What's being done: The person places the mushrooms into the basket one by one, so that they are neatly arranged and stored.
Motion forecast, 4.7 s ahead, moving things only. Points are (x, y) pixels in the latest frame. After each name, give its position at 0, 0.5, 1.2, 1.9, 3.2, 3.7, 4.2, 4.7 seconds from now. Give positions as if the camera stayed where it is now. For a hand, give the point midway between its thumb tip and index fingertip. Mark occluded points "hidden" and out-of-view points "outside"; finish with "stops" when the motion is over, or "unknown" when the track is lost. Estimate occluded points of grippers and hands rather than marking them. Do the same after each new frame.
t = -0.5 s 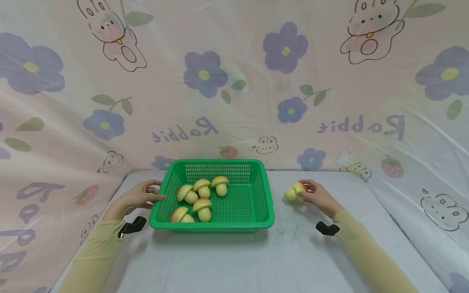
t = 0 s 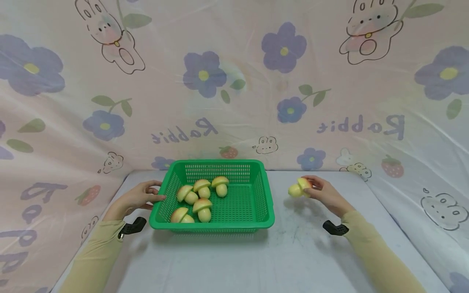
yellow toy mushroom: (300, 187) (298, 185) (276, 179) (244, 184) (223, 205) stops
right hand: (305, 185) (304, 181) (281, 175) (246, 180) (223, 200) (222, 201) (222, 199) (224, 198)

